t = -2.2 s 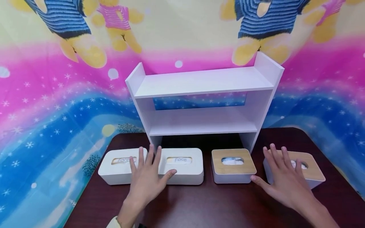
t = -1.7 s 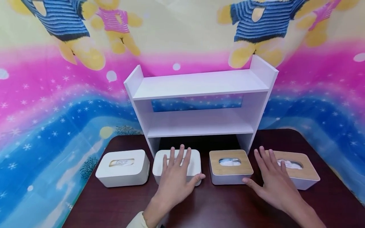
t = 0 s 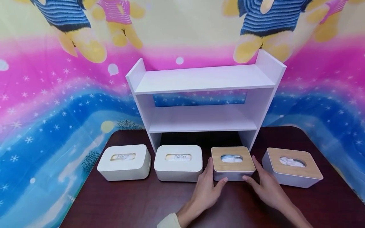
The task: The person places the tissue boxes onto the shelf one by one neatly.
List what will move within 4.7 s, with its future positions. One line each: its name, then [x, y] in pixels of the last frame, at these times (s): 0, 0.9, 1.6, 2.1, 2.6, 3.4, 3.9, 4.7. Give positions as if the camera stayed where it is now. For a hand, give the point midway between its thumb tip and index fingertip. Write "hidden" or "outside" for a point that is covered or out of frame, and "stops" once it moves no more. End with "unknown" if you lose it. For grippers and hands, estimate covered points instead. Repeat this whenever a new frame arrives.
wooden-lid tissue box: [232, 163] [234, 165] [236, 155] [236, 145] [236, 134] [235, 119] [235, 115] [234, 111]
left hand: [221, 167] [218, 167] [219, 158] [218, 148] [217, 137] [218, 121] [219, 116] [219, 114]
right hand: [250, 165] [254, 167] [258, 156] [259, 145] [260, 135] [258, 119] [258, 113] [257, 110]

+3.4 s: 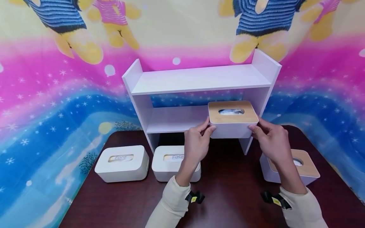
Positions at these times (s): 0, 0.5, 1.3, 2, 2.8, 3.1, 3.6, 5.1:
wooden-lid tissue box: [232, 118] [232, 114] [231, 111] stops
left hand: [215, 121] [216, 116] [216, 113] [214, 116] [172, 137] [163, 145] [158, 155] [162, 165]
right hand: [255, 118] [255, 113] [253, 110] [255, 112] [231, 142] [220, 150] [207, 161] [200, 165]

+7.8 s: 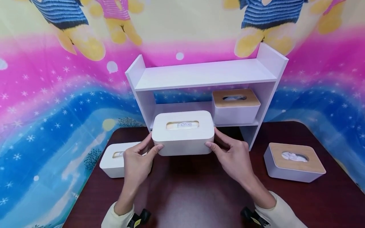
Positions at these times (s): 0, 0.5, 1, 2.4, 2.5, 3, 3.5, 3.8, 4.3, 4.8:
white tissue box: [183, 133] [180, 119] [178, 113] [177, 108] stops
white tissue box: [121, 160] [121, 160] [121, 160] [121, 160] [121, 160] [121, 160] [121, 160] [121, 160] [121, 160] [128, 161]
left hand: [159, 138] [157, 122] [157, 114] [157, 111] [157, 111] [148, 123] [131, 136] [121, 144] [108, 154] [106, 160]
right hand: [212, 134] [206, 120] [202, 112] [202, 109] [201, 109] [197, 122] [178, 139] [172, 145] [161, 155] [152, 161]

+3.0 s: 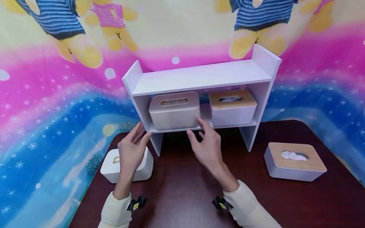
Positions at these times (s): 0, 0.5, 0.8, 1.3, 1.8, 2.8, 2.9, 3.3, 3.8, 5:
white tissue box: [127, 163] [127, 163] [127, 163] [127, 163] [127, 165] [134, 170] [135, 170] [144, 170] [159, 167] [178, 159]
left hand: [146, 127] [129, 140] [120, 148] [108, 159] [106, 165] [117, 174] [118, 175] [123, 177] [138, 172] [155, 161]
right hand: [194, 124] [176, 142] [170, 148] [160, 158] [151, 165] [154, 170] [156, 170] [166, 168] [182, 165] [204, 158]

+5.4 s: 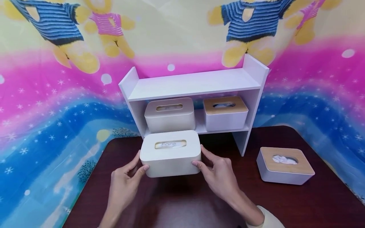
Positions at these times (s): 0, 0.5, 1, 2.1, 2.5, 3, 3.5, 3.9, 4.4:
white tissue box: [171, 153] [165, 137] [162, 122] [157, 77] [158, 72] stops
left hand: [145, 158] [138, 142] [133, 125] [125, 76] [129, 70] [132, 70] [133, 69] [135, 72] [133, 89]
right hand: [198, 154] [194, 136] [195, 119] [188, 69] [185, 65] [185, 65] [184, 69] [189, 63] [198, 88]

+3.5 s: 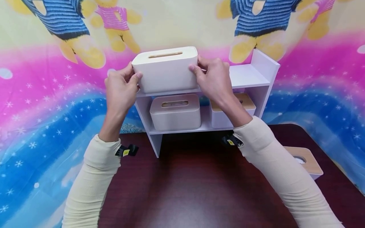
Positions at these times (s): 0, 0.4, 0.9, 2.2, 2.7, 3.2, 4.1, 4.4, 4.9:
left hand: [139, 65] [141, 67] [139, 85] [176, 143] [196, 147] [214, 152] [248, 161] [256, 161] [269, 164]
right hand: [191, 64] [197, 58] [205, 84] [242, 147] [260, 152] [285, 154] [321, 161] [320, 168] [313, 168]

